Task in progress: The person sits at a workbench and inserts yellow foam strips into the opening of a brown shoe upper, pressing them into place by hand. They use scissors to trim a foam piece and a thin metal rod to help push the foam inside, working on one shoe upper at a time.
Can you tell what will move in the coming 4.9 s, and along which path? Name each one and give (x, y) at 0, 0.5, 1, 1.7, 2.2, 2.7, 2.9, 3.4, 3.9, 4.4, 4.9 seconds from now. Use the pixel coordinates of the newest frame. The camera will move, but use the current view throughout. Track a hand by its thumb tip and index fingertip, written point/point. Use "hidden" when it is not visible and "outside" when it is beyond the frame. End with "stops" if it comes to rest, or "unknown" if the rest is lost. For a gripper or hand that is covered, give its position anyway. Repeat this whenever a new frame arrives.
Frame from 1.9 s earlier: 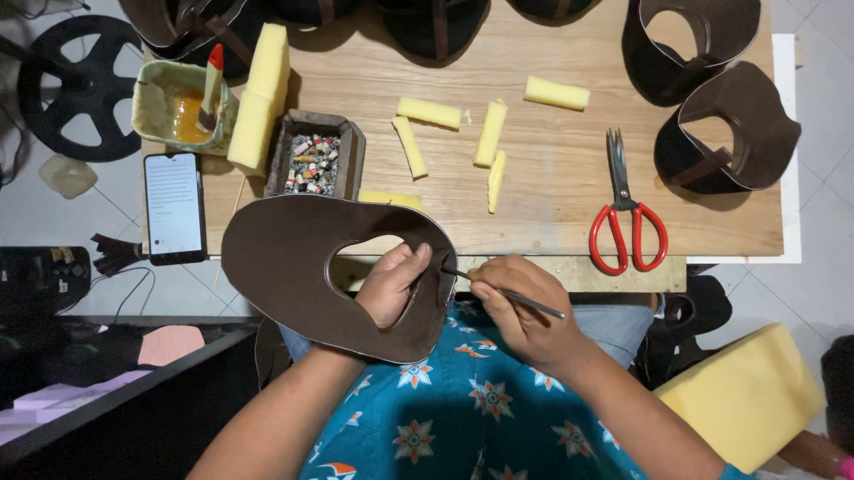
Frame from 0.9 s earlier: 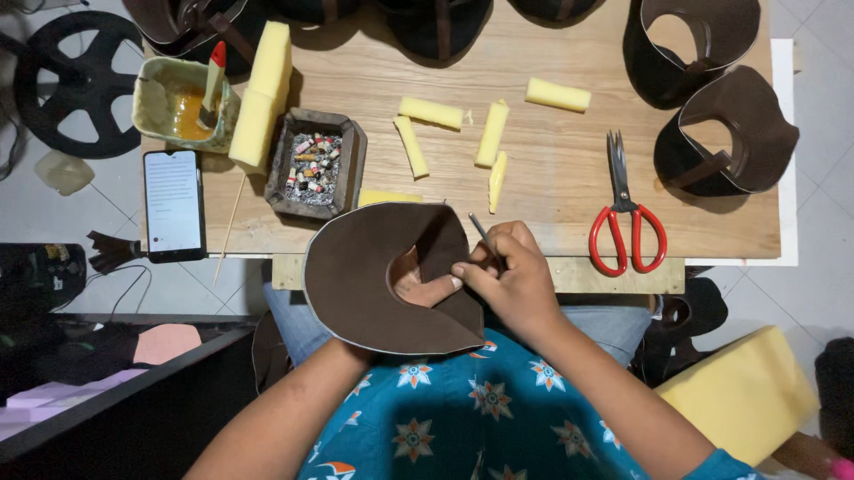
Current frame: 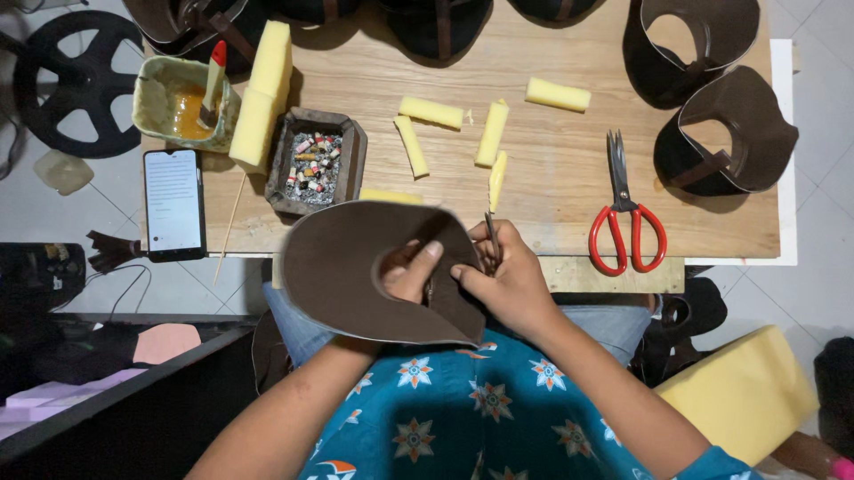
brown and black shoe upper: (383, 273) (387, 282) (397, 274) (397, 285) (413, 313) (442, 328) (444, 347) (479, 256) (533, 188) (500, 186) (498, 212)
thin metal rod: (492, 240) (489, 246) (489, 243) (486, 251) (484, 249) (482, 247) (482, 246) (551, 201) hidden hidden hidden
left hand: (436, 247)/(445, 243) (438, 265)/(443, 245) (445, 247)/(445, 229) (444, 256)/(447, 232) (452, 273)/(457, 252) (447, 256)/(448, 254) (444, 267)/(438, 252) (446, 244)/(454, 220) (421, 250)/(430, 190) (424, 232)/(426, 194) (444, 256)/(433, 211)
right hand: (454, 269)/(469, 239) (459, 261)/(459, 254) (451, 265)/(461, 250) (462, 264)/(462, 265) (474, 256)/(471, 250) (462, 263)/(465, 237) (460, 277)/(467, 249) (484, 246)/(478, 242) (495, 214)/(492, 207) (481, 226)/(480, 218) (481, 222)/(478, 208)

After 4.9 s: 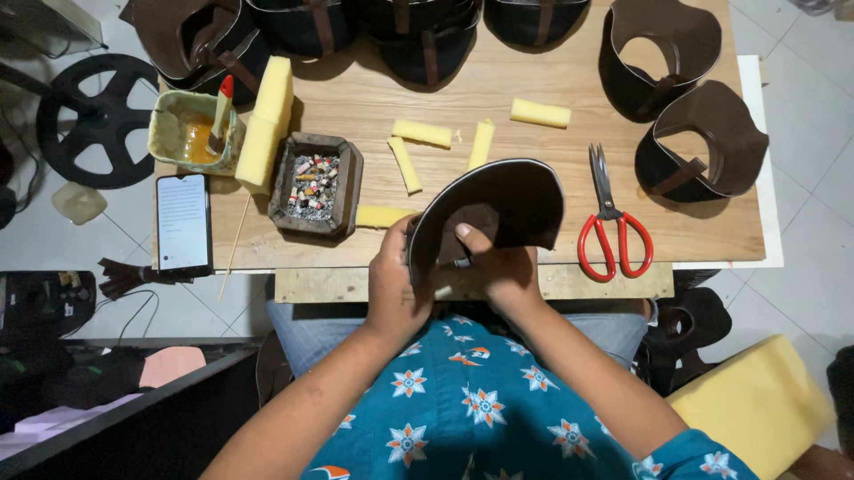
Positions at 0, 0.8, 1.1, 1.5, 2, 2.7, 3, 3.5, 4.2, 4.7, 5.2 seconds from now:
brown and black shoe upper: (483, 220) (441, 245) (465, 250) (457, 200) (392, 68) (767, 85) (736, 113) (718, 124) stops
brown and black shoe upper: (658, 57) (658, 57) (658, 57) (658, 57) (658, 57) (658, 57) (658, 57) (672, 33) (515, 120) (456, 179) (454, 184)
thin metal rod: hidden (493, 220) (495, 221) (510, 232) (528, 245) (830, 179) (745, 130) (635, 66) (582, 196) (504, 230) (460, 236)
left hand: (432, 261)/(421, 219) (432, 240)/(416, 209) (440, 253)/(416, 215) (436, 262)/(431, 234) (372, 171)/(373, 159) (464, 243)/(461, 216) (428, 239)/(425, 228) (431, 239)/(427, 229) (459, 255)/(447, 202) (436, 250)/(426, 218) (440, 247)/(413, 237)
right hand: (467, 229)/(465, 217) (447, 252)/(444, 237) (452, 251)/(449, 240) (460, 250)/(459, 235) (495, 263)/(494, 245) (770, 161)/(785, 150) (755, 148)/(777, 143) (630, 73)/(646, 47) (531, 189)/(540, 190) (472, 251)/(468, 251) (449, 254)/(447, 252)

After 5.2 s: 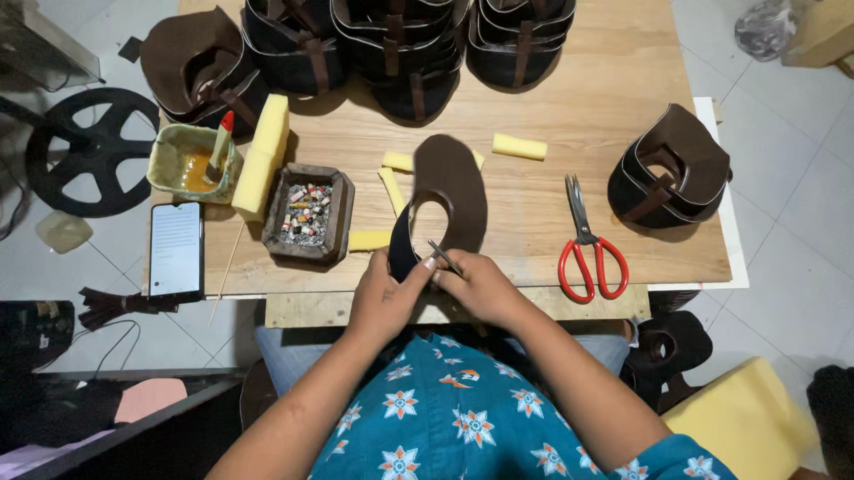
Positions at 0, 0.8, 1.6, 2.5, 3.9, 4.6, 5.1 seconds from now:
brown and black shoe upper: (440, 211) (452, 216) (422, 185) (405, 246) (382, 177) (413, 231) (444, 260)
thin metal rod: (447, 260) (423, 273) (535, 216) (595, 242) stops
red-handled scissors: (586, 241) (586, 241) (586, 241) (584, 240) (650, 227) (496, 334) (488, 334)
left hand: (428, 269)/(402, 261) (413, 275)/(406, 256) (401, 264)/(383, 237) (397, 260)/(358, 221) (398, 250)/(380, 224) (417, 261)/(348, 207) (432, 277)/(361, 210)
right hand: (436, 276)/(434, 275) (423, 283)/(421, 255) (530, 214)/(535, 201) (576, 263)/(610, 243) (640, 255)/(666, 239) (508, 379)/(498, 340) (487, 365)/(474, 311)

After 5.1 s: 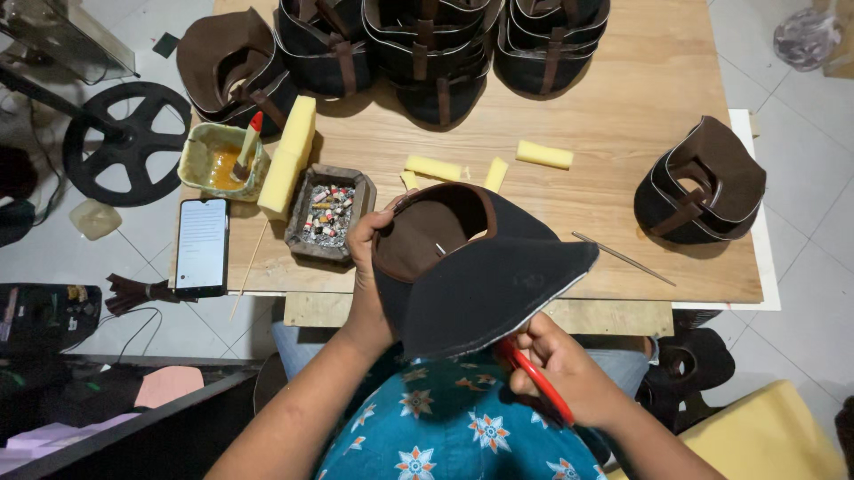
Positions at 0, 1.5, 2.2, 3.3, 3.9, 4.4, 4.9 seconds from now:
brown and black shoe upper: (467, 271) (436, 228) (405, 328) (382, 323) (372, 321) (374, 305) (387, 314)
red-handled scissors: (507, 347) (553, 246) stops
yellow foam strip: (495, 177) (495, 177) (495, 177) (495, 177) (495, 177) (473, 183) (445, 276)
left hand: (454, 287)/(387, 218) (430, 285)/(388, 241) (440, 313)/(435, 272) (448, 308)/(422, 293) (429, 284)/(418, 268) (435, 275)/(421, 244) (434, 290)/(426, 255)
right hand: (506, 379)/(493, 322) (545, 273)/(563, 255) (482, 279)/(485, 273) (439, 283)/(448, 273) (442, 259)/(446, 232) (461, 178)/(471, 171) (445, 279)/(456, 274)

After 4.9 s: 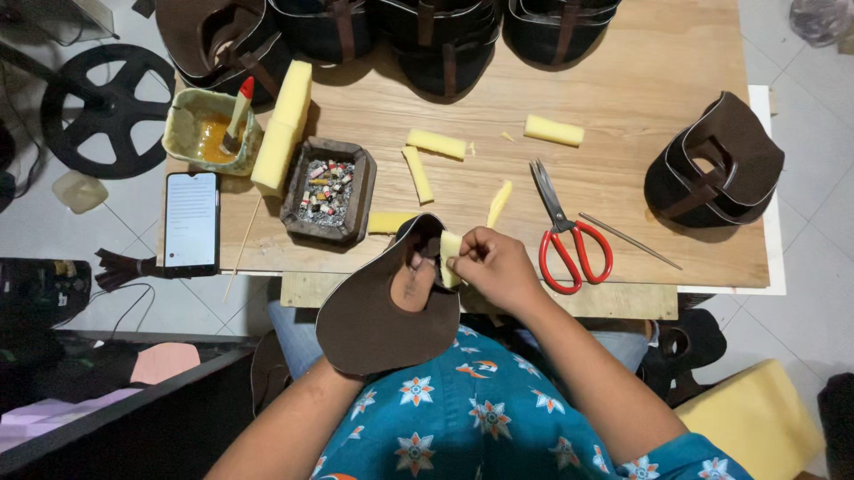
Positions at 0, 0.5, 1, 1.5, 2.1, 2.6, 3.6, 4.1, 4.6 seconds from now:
brown and black shoe upper: (390, 297) (383, 278) (399, 281) (403, 254) (405, 311) (404, 313) (392, 289) (394, 276) (409, 283)
yellow foam strip: (451, 259) (476, 244) (474, 242) (481, 235) (486, 238) (477, 248) (488, 233) (473, 260) (452, 277)
left hand: (439, 273)/(430, 236) (447, 271)/(439, 245) (438, 271)/(434, 266) (440, 268)/(433, 263) (457, 289)/(459, 277) (461, 296)/(465, 271) (443, 278)/(446, 253) (438, 248)/(433, 229) (447, 281)/(459, 264)
right hand: (449, 261)/(461, 256) (458, 253)/(463, 231) (457, 250)/(465, 242) (456, 247)/(472, 231) (460, 265)/(475, 237) (456, 280)/(471, 245) (476, 244)/(476, 222) (471, 262)/(477, 257) (454, 258)/(463, 251)

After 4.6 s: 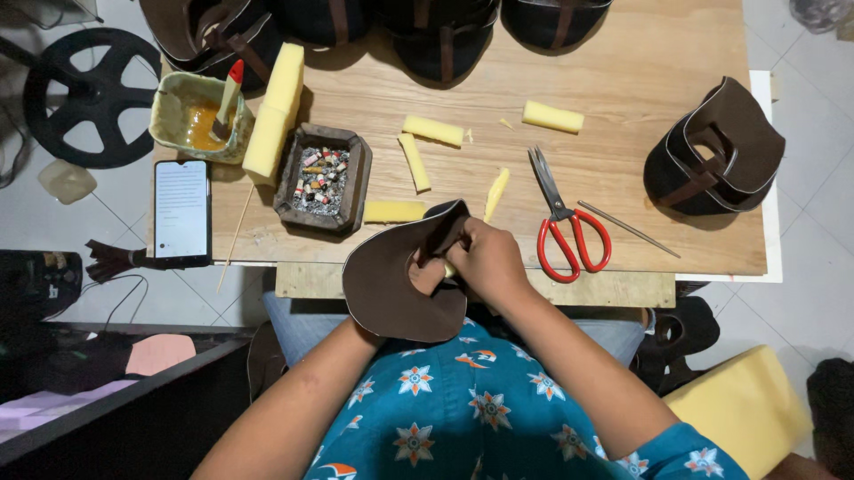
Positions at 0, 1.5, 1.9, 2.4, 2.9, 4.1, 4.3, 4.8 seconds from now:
brown and black shoe upper: (406, 273) (418, 282) (433, 232) (409, 290) (408, 291) (401, 268) (391, 265) (397, 273)
yellow foam strip: (450, 267) (465, 283) (461, 277) (457, 270) (454, 264) (451, 261) (445, 258) (449, 265)
left hand: (444, 271)/(456, 253) (462, 280)/(455, 278) (432, 251)/(443, 252) (462, 278)/(453, 270) (457, 302)/(462, 268) (444, 267)/(444, 257) (441, 261)/(431, 258) (442, 265)/(439, 257)
right hand: (452, 247)/(461, 240) (459, 248)/(469, 240) (469, 246)/(472, 235) (459, 254)/(473, 242) (452, 263)/(462, 267) (453, 240)/(450, 216) (444, 232)/(447, 220) (443, 229)/(459, 182)

